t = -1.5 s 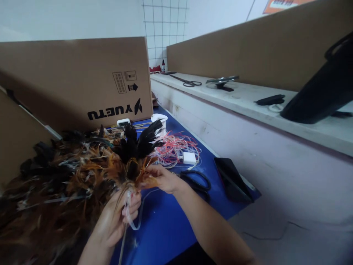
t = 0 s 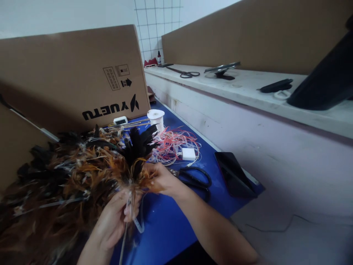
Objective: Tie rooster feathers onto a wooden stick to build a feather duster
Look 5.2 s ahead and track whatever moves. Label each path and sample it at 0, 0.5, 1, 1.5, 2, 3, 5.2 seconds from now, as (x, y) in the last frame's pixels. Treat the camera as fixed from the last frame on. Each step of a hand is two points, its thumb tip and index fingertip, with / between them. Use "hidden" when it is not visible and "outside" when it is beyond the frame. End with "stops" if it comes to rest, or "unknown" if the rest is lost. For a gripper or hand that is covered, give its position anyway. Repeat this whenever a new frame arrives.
wooden stick with brown and black feathers: (133, 169) (133, 169) (127, 168) (130, 169) (139, 166) (135, 172) (141, 169)
white plastic tying string: (138, 224) (137, 223) (133, 202) (141, 196) (138, 194) (131, 195) (135, 192)
left hand: (135, 192)/(132, 199) (134, 190)/(132, 197) (127, 184)/(128, 193) (130, 184)/(131, 192) (135, 187)/(137, 198) (130, 190)/(134, 202) (132, 188)/(137, 199)
right hand: (136, 186)/(141, 184) (138, 185)/(140, 181) (132, 221)/(132, 208) (145, 197)/(146, 205) (138, 194)/(144, 201) (143, 180)/(144, 178) (140, 183)/(142, 183)

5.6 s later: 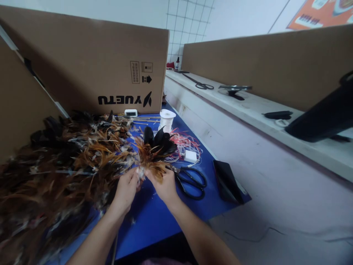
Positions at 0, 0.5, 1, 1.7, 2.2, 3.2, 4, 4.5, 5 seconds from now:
white plastic tying string: (142, 173) (140, 172) (141, 172) (142, 170) (145, 173) (148, 176) (147, 174) (146, 183) (150, 184)
left hand: (142, 169)/(143, 179) (139, 169)/(142, 175) (141, 168)/(145, 171) (143, 170)/(146, 166) (143, 169)/(146, 165) (144, 171)/(148, 170) stops
right hand: (147, 171)/(147, 168) (145, 171)/(143, 174) (144, 171)/(144, 173) (147, 170)/(146, 175) (146, 177)/(146, 176) unknown

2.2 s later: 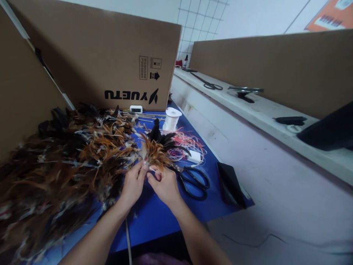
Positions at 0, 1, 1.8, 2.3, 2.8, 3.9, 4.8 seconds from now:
white plastic tying string: (149, 169) (152, 172) (151, 171) (150, 179) (153, 181) (151, 179) (164, 177)
left hand: (147, 166)/(150, 162) (149, 167)/(152, 167) (148, 168)/(152, 170) (148, 168)/(152, 167) (148, 168)/(152, 168) (149, 169)/(152, 166) (150, 169)/(153, 169)

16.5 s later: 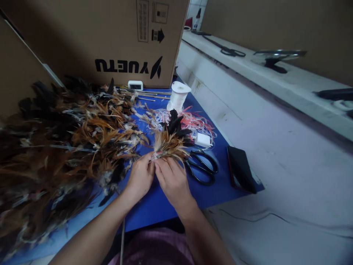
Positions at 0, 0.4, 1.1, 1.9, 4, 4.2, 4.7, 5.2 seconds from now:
wooden stick with brown and black feathers: (166, 144) (168, 144) (172, 145) (169, 146) (167, 136) (163, 137) (163, 141) (159, 139)
white plastic tying string: (155, 158) (158, 160) (165, 163) (174, 167) hidden (158, 159) (154, 163) (151, 158)
left hand: (154, 160)/(161, 156) (156, 159)/(161, 158) (156, 164)/(163, 163) (159, 158)/(161, 163) (161, 160)/(158, 165) (157, 155)/(156, 164) (155, 153)/(156, 162) (153, 150)/(154, 157)
right hand: (159, 167)/(153, 162) (164, 164)/(161, 163) (159, 162)/(156, 164) (190, 170)/(187, 172) (154, 162)/(158, 174) (164, 164)/(167, 174) (163, 159)/(161, 160) (160, 154)/(158, 157)

